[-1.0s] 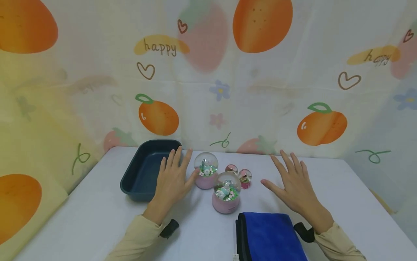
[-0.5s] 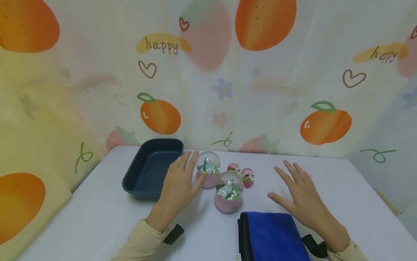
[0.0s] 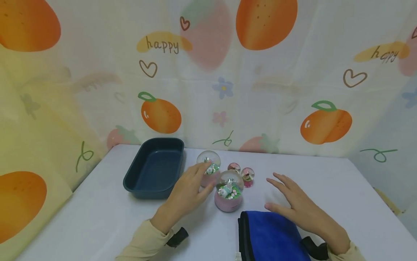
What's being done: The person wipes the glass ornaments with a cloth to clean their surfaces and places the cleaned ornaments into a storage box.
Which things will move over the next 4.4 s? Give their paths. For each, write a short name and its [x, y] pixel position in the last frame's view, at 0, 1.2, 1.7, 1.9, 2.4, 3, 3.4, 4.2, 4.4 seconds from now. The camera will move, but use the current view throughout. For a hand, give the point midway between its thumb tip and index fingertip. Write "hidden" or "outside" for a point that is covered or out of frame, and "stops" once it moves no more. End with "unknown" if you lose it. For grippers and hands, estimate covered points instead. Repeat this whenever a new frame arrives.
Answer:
blue cloth with black trim: [272, 236] [268, 238] [269, 240] [269, 239] [269, 240] [264, 230] [257, 215] [265, 201] [262, 199]
left hand: [210, 173] [220, 185] [220, 186] [223, 187] [225, 186] [222, 187] [227, 197] [233, 194] [233, 192]
right hand: [261, 192] [251, 223] [252, 229] [252, 229] [253, 228] [256, 206] [264, 194] [263, 182] [257, 186]

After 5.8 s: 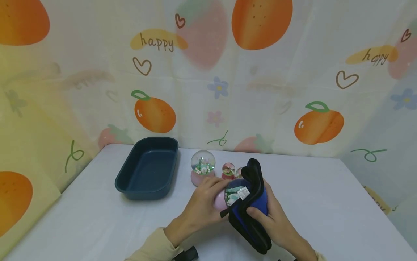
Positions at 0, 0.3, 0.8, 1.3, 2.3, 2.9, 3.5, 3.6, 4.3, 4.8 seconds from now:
large snow globe with pink base: [231, 196] [232, 196] [232, 197] [232, 198] [229, 204] [235, 208] [228, 195] [226, 194] [231, 193] [232, 192]
left hand: [229, 196] [229, 196] [229, 195] [230, 195] [232, 202] [231, 204] [226, 196] [227, 195] [225, 192] [227, 190]

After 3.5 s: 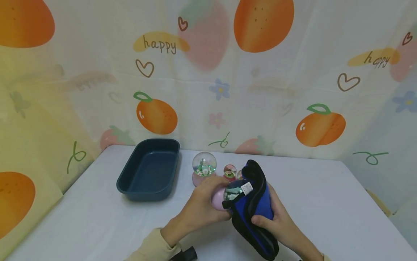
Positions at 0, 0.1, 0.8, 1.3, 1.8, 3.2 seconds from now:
large snow globe with pink base: [229, 196] [228, 196] [232, 194] [234, 194] [233, 193] [238, 210]
blue cloth with black trim: [255, 208] [255, 208] [258, 207] hidden hidden [264, 210]
left hand: [228, 197] [228, 197] [226, 194] [229, 192] [226, 194] [235, 212]

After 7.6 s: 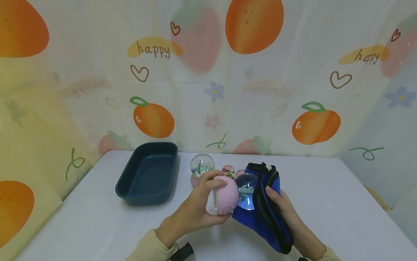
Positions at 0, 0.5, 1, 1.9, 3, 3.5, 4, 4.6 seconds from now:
large snow globe with pink base: [236, 194] [231, 197] [228, 201] [226, 199] [231, 214] [232, 208] [228, 194] [229, 194]
blue cloth with black trim: [264, 207] [261, 205] [257, 207] [253, 210] [258, 211] [260, 211] [258, 209] [260, 204]
left hand: [224, 199] [228, 198] [227, 200] [224, 190] [234, 213] [230, 205] [221, 193] [226, 194]
right hand: [259, 184] [254, 189] [250, 191] [243, 195] [248, 196] [249, 194] [250, 194] [252, 189]

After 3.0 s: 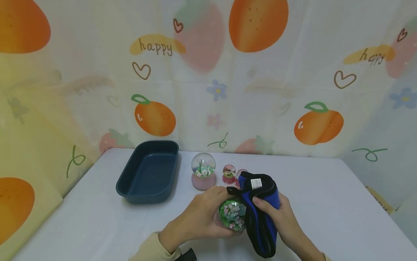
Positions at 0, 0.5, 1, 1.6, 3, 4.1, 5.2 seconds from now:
large snow globe with pink base: [232, 214] [234, 208] [229, 194] [231, 194] [234, 204] [231, 198] [244, 231]
blue cloth with black trim: [259, 211] [262, 211] [259, 210] [261, 204] [258, 207] [263, 206] [271, 220]
left hand: [235, 213] [232, 205] [222, 193] [228, 193] [232, 205] [226, 199] [238, 229]
right hand: [250, 196] [250, 194] [252, 194] [254, 189] [246, 193] [252, 193] [256, 204]

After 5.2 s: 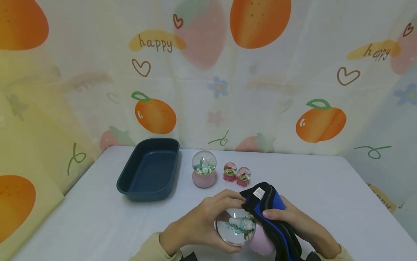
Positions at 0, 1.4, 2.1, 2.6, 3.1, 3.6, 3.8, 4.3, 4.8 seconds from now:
large snow globe with pink base: [245, 230] [246, 223] [240, 202] [234, 194] [235, 196] [234, 198] [231, 196] [233, 196] [234, 192]
blue cloth with black trim: [272, 219] hidden hidden hidden [265, 208] [261, 207] [258, 206] [259, 205] [262, 204]
left hand: [239, 228] [233, 220] [229, 205] [225, 197] [227, 195] [230, 192] [227, 189] stops

